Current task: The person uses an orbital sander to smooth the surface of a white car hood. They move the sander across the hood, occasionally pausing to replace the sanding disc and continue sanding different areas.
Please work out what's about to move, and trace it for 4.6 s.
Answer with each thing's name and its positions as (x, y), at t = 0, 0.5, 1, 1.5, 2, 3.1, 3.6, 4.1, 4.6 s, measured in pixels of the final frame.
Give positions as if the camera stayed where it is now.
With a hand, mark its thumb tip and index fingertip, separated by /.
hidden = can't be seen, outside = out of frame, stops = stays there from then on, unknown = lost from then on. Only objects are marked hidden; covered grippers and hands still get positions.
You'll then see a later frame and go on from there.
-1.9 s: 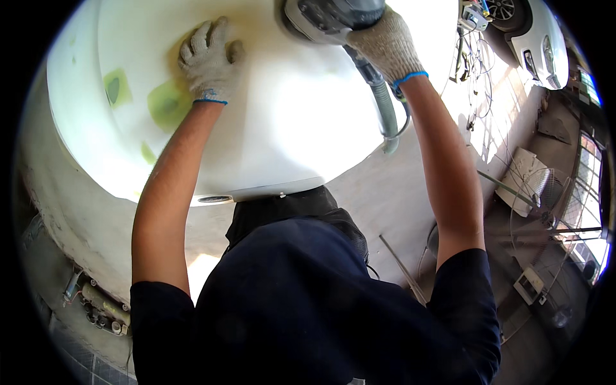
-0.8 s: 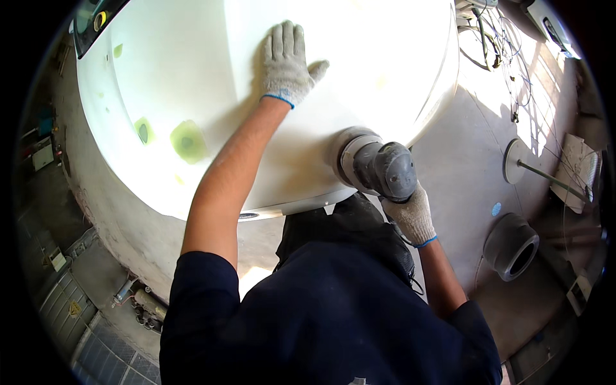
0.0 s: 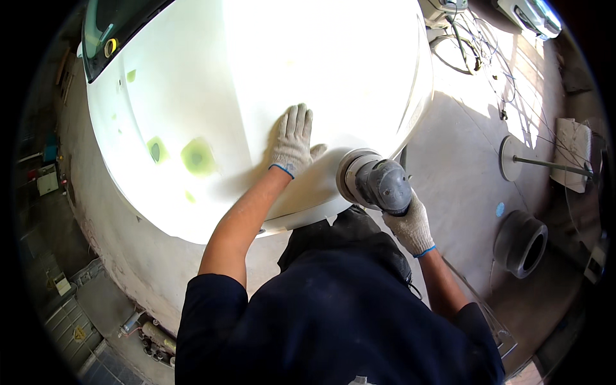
grey orbital sander with hose: (376, 183) (349, 231) (355, 257) (442, 287) (495, 240) (526, 34) (491, 3) (498, 11) (490, 4)
left hand: (324, 144)/(307, 110) (326, 128)/(309, 93) (332, 173)/(321, 141) (418, 276)/(435, 258) (474, 241)/(486, 223) (485, 24)/(477, 24) outside outside outside
right hand: (387, 213)/(393, 185) (356, 262)/(370, 232) (362, 285)/(377, 256) (442, 306)/(456, 281) (494, 262)/(503, 240) (537, 50)/(529, 38) (504, 13)/(501, 9) (509, 17)/(506, 17) (494, 5)/(496, 10)

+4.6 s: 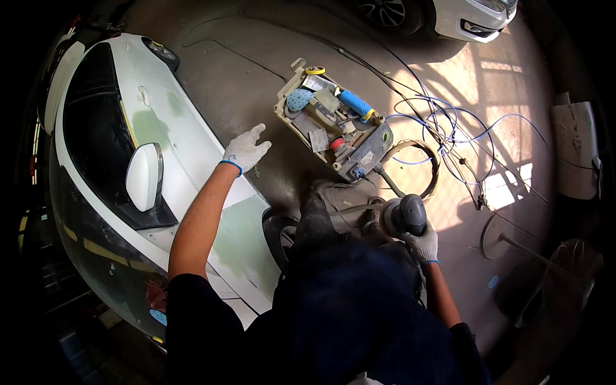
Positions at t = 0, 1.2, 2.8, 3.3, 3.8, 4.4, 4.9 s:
grey orbital sander with hose: (404, 217) (386, 204) (466, 313) (485, 316) (485, 310) (488, 321) (492, 321)
blue perforated sanding disc with white back: (299, 100) (289, 107) (415, 368) (471, 374) (477, 370) stops
left hand: (268, 148)/(258, 127) (277, 110)/(276, 107) (390, 378)/(391, 371) outside/(457, 382) (467, 384)/(462, 379) stops
right hand: (406, 234)/(416, 219) (393, 222)/(404, 205) (465, 325)/(454, 319) (477, 333)/(470, 330) (472, 331)/(465, 326) (475, 340)/(468, 337) (476, 341)/(468, 338)

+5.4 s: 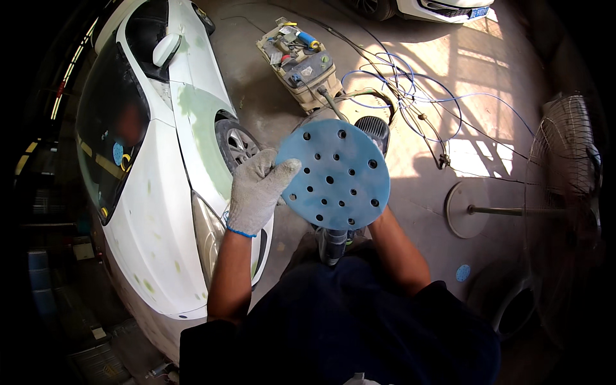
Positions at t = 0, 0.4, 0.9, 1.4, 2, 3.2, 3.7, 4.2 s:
grey orbital sander with hose: (371, 135) (314, 173) (209, 285) (196, 307) (167, 280) (161, 259) (155, 257) (153, 251)
blue perforated sanding disc with white back: (332, 176) (275, 191) hidden hidden hidden hidden hidden hidden
left hand: (296, 162)/(294, 169) (244, 180)/(241, 178) (200, 293)/(192, 278) (194, 329)/(202, 315) (179, 305)/(184, 301) (153, 274)/(146, 271) stops
right hand: (358, 180)/(340, 164) (331, 200)/(312, 187) (229, 297)/(218, 283) (206, 313)/(200, 304) (174, 289)/(169, 274) (166, 273)/(168, 270) (159, 271)/(161, 265) (158, 264)/(160, 259)

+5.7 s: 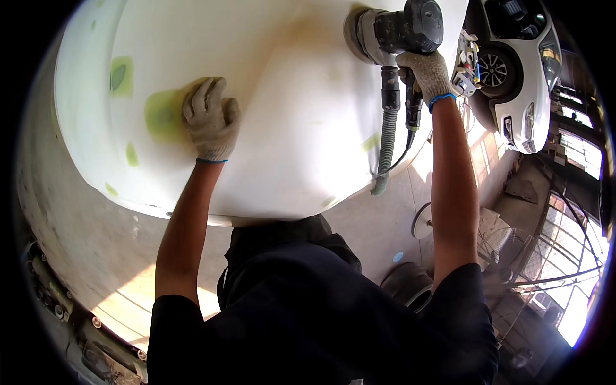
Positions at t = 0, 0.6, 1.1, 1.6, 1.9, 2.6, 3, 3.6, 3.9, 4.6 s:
grey orbital sander with hose: (398, 32) (373, 94) (385, 67) (437, 52) (416, 69) (360, 96) (384, 70) (341, 147) (397, 87) (363, 132)
left hand: (229, 99)/(222, 81) (229, 102)/(223, 81) (261, 114)/(255, 82) (335, 129)/(337, 85) (328, 109)/(323, 64) (306, 190)/(319, 161) (297, 185)/(309, 170) (250, 151)/(255, 126) (303, 147)/(302, 109) (279, 100)/(274, 67)
right hand: (396, 59)/(398, 61) (381, 131)/(384, 119) (393, 101)/(396, 95) (436, 73)/(438, 76) (418, 99)/(419, 99) (382, 120)/(384, 97) (399, 95)/(402, 92) (353, 173)/(363, 143) (404, 110)/(405, 114) (370, 163)/(376, 147)

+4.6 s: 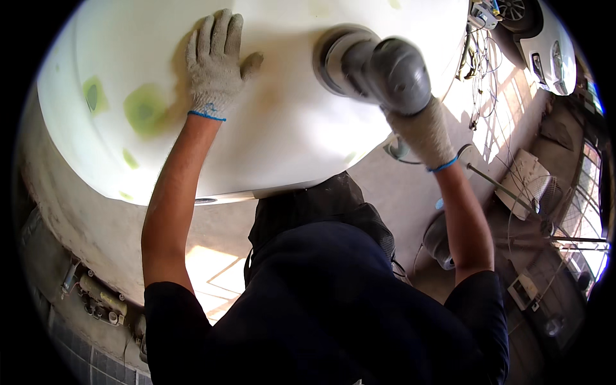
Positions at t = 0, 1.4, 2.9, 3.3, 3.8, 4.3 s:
grey orbital sander with hose: (375, 70) outside outside outside outside outside
left hand: (260, 54)/(241, 20) (240, 21)/outside (354, 38)/outside (316, 2)/outside (331, 62)/(309, 19) outside
right hand: (391, 108)/(396, 87) outside outside (434, 1)/(437, 3) outside/(451, 1) outside

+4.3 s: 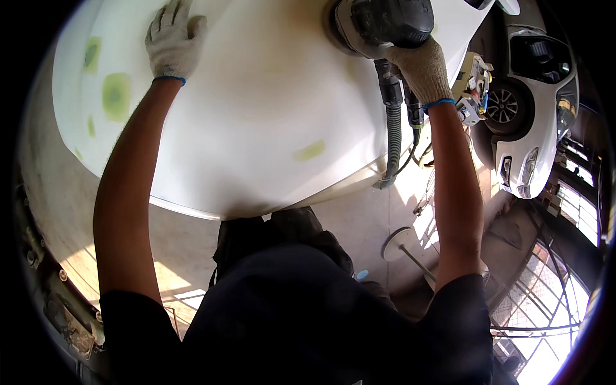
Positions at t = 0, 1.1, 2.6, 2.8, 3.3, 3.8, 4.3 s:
grey orbital sander with hose: (383, 24) (361, 78) (395, 112) (393, 108) (437, 60) (406, 100) (437, 67)
left hand: (200, 16)/outside (190, 24)/(191, 4) outside outside outside (259, 123)/(263, 108) (235, 11)/outside
right hand: (386, 54)/(394, 54) (367, 104)/(375, 99) (399, 148)/(408, 133) (398, 144)/(405, 130) (437, 86)/(438, 94) (417, 129)/(421, 121) (443, 94)/(444, 92)

